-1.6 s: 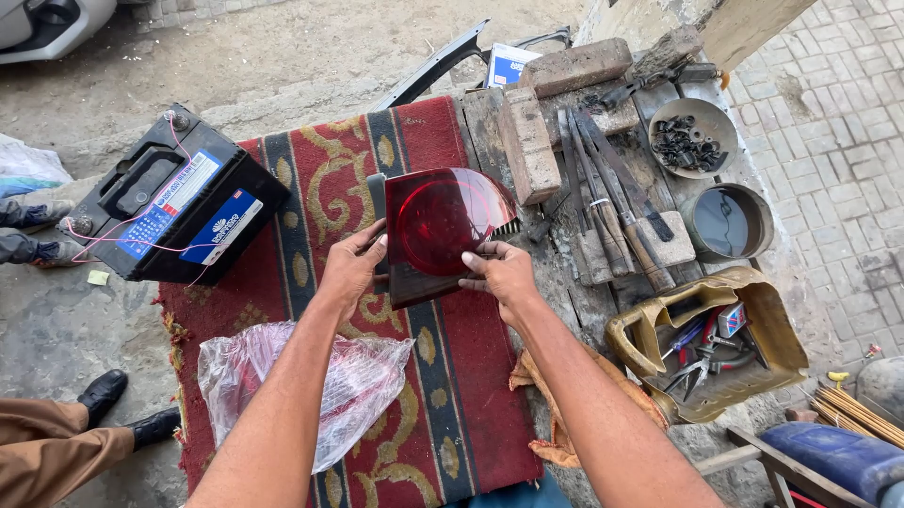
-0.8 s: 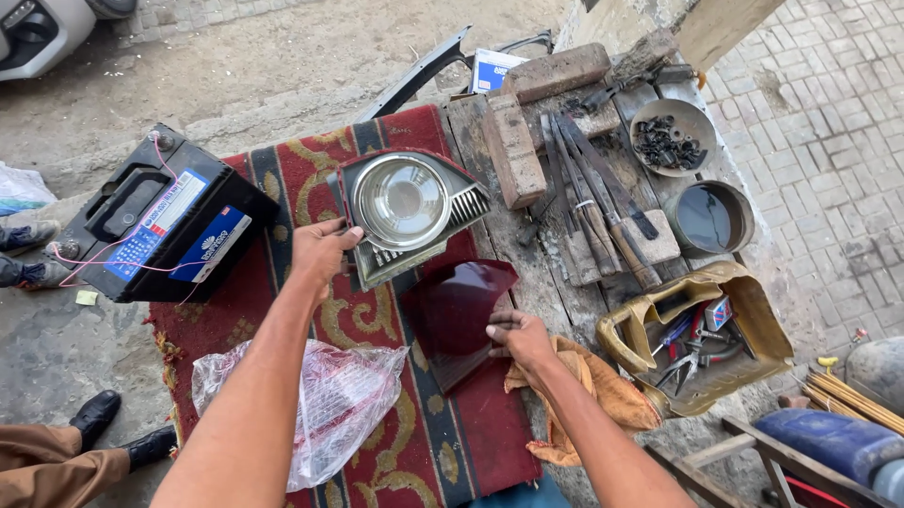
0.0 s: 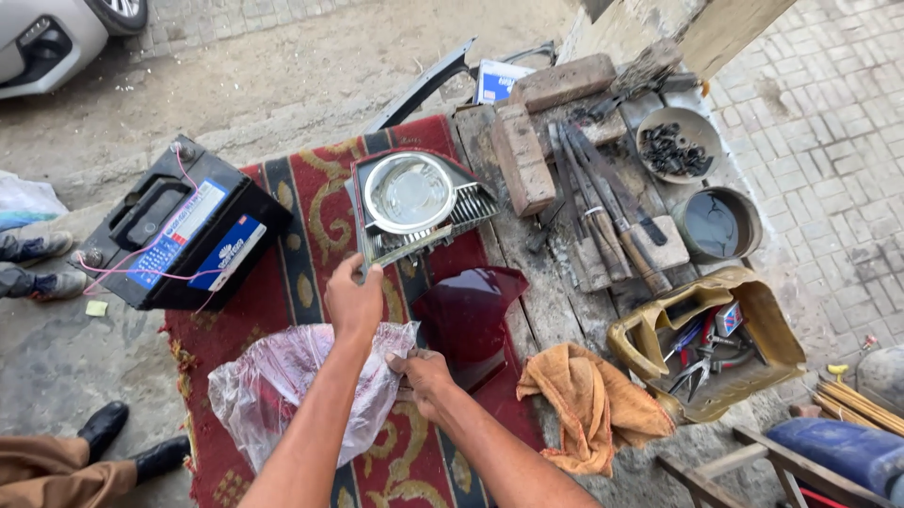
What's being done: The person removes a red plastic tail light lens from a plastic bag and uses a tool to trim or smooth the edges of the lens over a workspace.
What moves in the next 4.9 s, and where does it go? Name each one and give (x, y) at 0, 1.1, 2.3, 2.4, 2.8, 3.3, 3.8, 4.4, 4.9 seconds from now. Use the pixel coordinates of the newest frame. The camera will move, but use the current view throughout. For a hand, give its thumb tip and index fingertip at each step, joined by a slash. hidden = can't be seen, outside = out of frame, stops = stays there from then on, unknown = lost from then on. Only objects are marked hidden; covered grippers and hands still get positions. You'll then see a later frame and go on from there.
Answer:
clear plastic bag: (311, 392) (530, 312) (643, 336) (644, 332) (639, 333) (652, 335) (671, 348) (652, 331) (682, 352)
red and clear tail light lens: (304, 388) (516, 297) (598, 312) (594, 307) (552, 307) (571, 300) (575, 316) (595, 304) (606, 314)
left hand: (377, 266)/(359, 256) (419, 253)/(429, 258) (486, 262)/(490, 265) (473, 263)/(477, 266) (454, 253)/(460, 268) (436, 243)/(445, 247) (483, 252)/(487, 267) (492, 265)/(499, 268) (478, 246)/(483, 235)
right hand: (386, 356)/(410, 363) (598, 294)/(590, 294) (708, 258)/(698, 260) (733, 252)/(717, 255) (752, 263)/(743, 271) (697, 293)/(688, 281) (696, 286)/(684, 269) (662, 270)/(646, 275) (662, 268)/(646, 275)

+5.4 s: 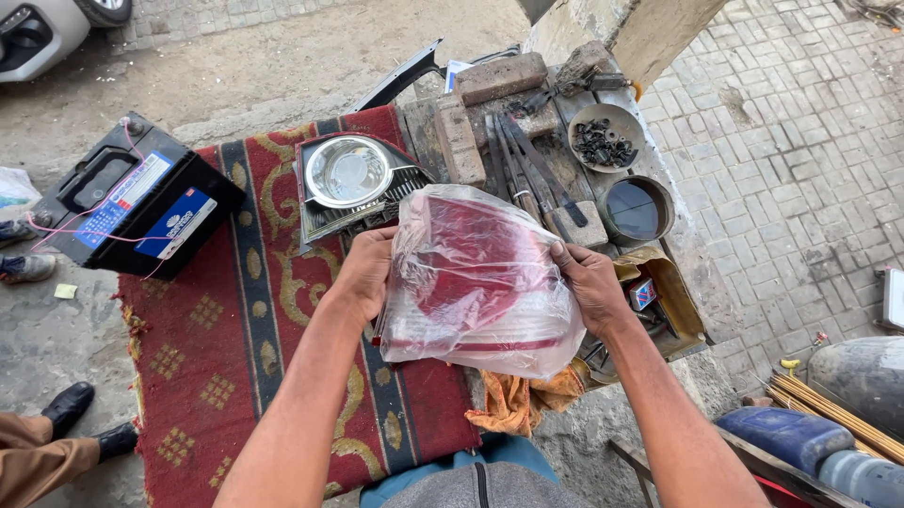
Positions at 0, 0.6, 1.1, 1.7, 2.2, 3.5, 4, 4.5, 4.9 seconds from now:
clear plastic bag: (480, 282) (493, 320) (432, 400) stops
red and clear tail light lens: (466, 275) (396, 217) (436, 245) (460, 255) (434, 233) (419, 296) (394, 307) (407, 321) (429, 297)
left hand: (423, 233)/(426, 233) (307, 182)/(316, 194) (358, 196)/(366, 204) (367, 175)/(399, 193) (386, 185)/(419, 188) (359, 243)/(404, 247) (370, 265)/(393, 257) (371, 274)/(395, 270) (376, 237)/(411, 255)
right hand: (552, 243)/(545, 249) (543, 374)/(540, 376) (571, 266)/(550, 267) (568, 277)/(559, 259) (504, 313)/(493, 285) (544, 316)/(514, 293) (567, 200)/(580, 189) (556, 201)/(568, 188) (570, 193)/(572, 179)

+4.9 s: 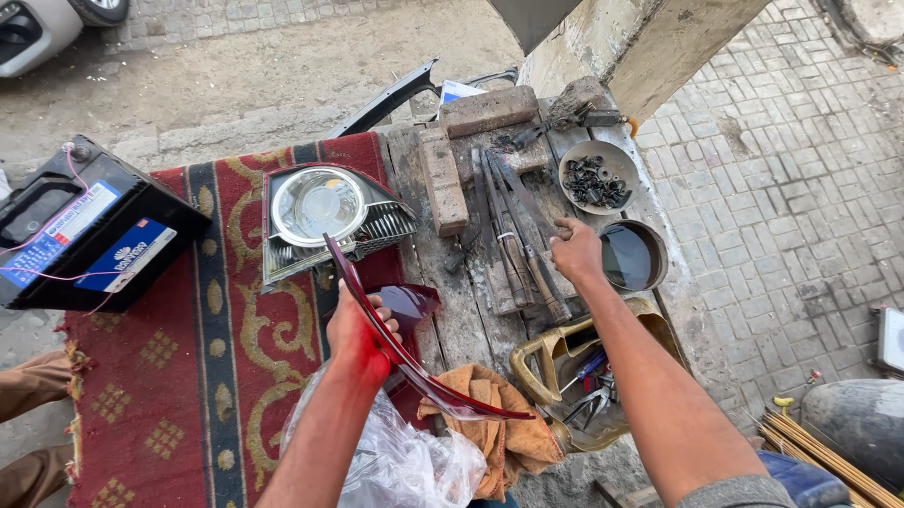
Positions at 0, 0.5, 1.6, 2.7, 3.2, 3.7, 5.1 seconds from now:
red and clear tail light lens: (395, 349) (396, 331) (444, 300) (433, 308) (422, 316) (405, 309) (417, 320)
left hand: (341, 280)/(379, 301) (352, 267)/(363, 277) (394, 251)/(408, 258) (385, 264)/(412, 277) (391, 261)/(404, 276) (373, 261)/(399, 268) (378, 257)/(401, 267)
right hand: (555, 239)/(559, 223) (537, 243)/(544, 224) (527, 253)/(537, 228) (545, 247)/(549, 222) stops

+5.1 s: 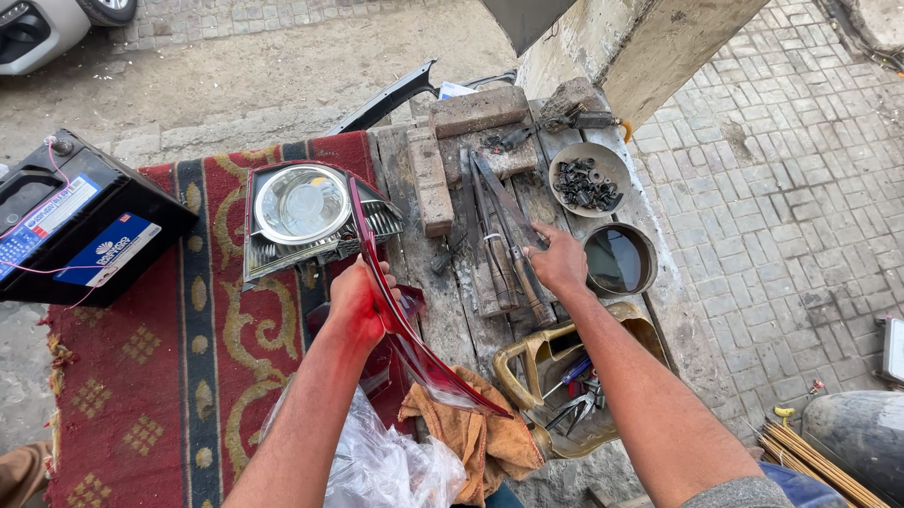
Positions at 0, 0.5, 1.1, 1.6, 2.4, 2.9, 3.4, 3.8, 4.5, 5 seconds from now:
red and clear tail light lens: (400, 322) (401, 315) (405, 326) (407, 319) (406, 278) (401, 270) stops
long flat metal blade: (510, 203) (510, 206) (509, 206) (509, 202) (453, 219) (432, 245) (429, 253) (430, 257) (421, 263) (419, 263)
left hand: (361, 257)/(384, 267) (360, 254)/(381, 267) (360, 265)/(383, 276) (361, 266)/(385, 281) (332, 245)/(363, 253) (322, 246)/(351, 265) (320, 249)/(350, 266) stops
right hand: (528, 251)/(533, 227) (522, 254)/(529, 232) (526, 245)/(537, 225) (525, 243)/(530, 230) (506, 304)/(504, 242) (500, 334)/(482, 276) (494, 338)/(478, 283) (492, 345)/(478, 288) (481, 356)/(469, 295) (482, 357)/(469, 297)

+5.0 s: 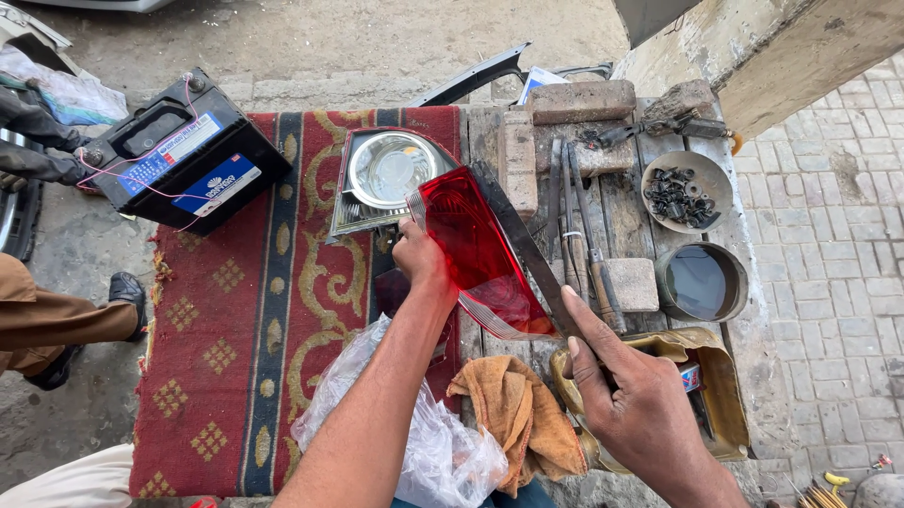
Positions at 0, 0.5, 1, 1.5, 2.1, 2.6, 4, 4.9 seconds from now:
long flat metal blade: (524, 247) (525, 250) (525, 254) (525, 256) (525, 258) (525, 261) (520, 267) (627, 171)
right hand: (574, 353)/(571, 290) (575, 355)/(572, 294) (577, 361)/(572, 299) (573, 366)/(568, 301) (575, 370)/(569, 306) (575, 374)/(570, 311) (578, 383)/(572, 317) (637, 252)/(638, 201)

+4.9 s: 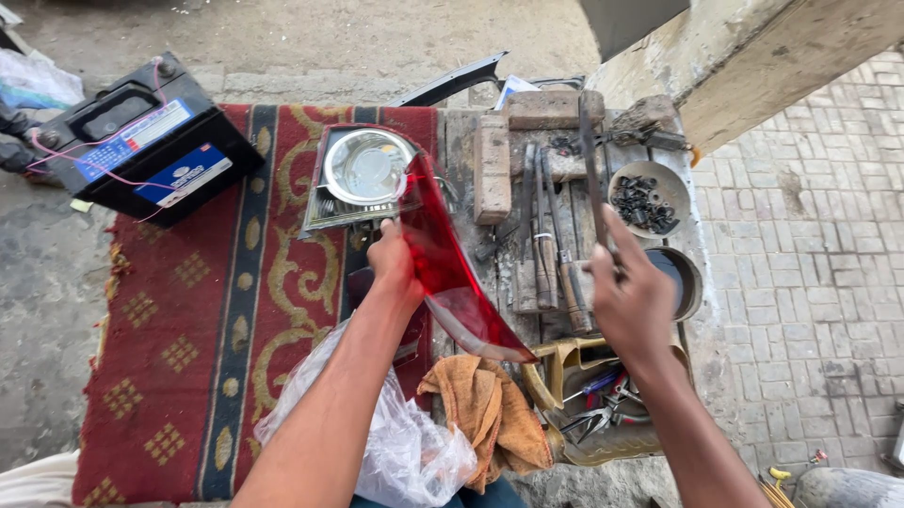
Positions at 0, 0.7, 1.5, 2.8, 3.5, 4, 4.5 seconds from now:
red and clear tail light lens: (445, 268) (413, 314) (421, 311) (449, 296) (437, 288) (417, 286) (410, 297)
long flat metal blade: (593, 176) (565, 191) (570, 195) (577, 222) (577, 222) (577, 222) (568, 199)
left hand: (387, 223)/(413, 235) (368, 260)/(384, 270) (379, 261)/(392, 269) (408, 259)/(420, 264) (437, 275)/(437, 280) (418, 270)/(428, 263) (411, 280)/(423, 272)
right hand: (600, 252)/(602, 205) (576, 241)/(578, 214) (569, 244)/(581, 227) (485, 332)/(493, 309) (454, 325)/(450, 308) (493, 271)/(491, 259) (581, 242)/(597, 227)

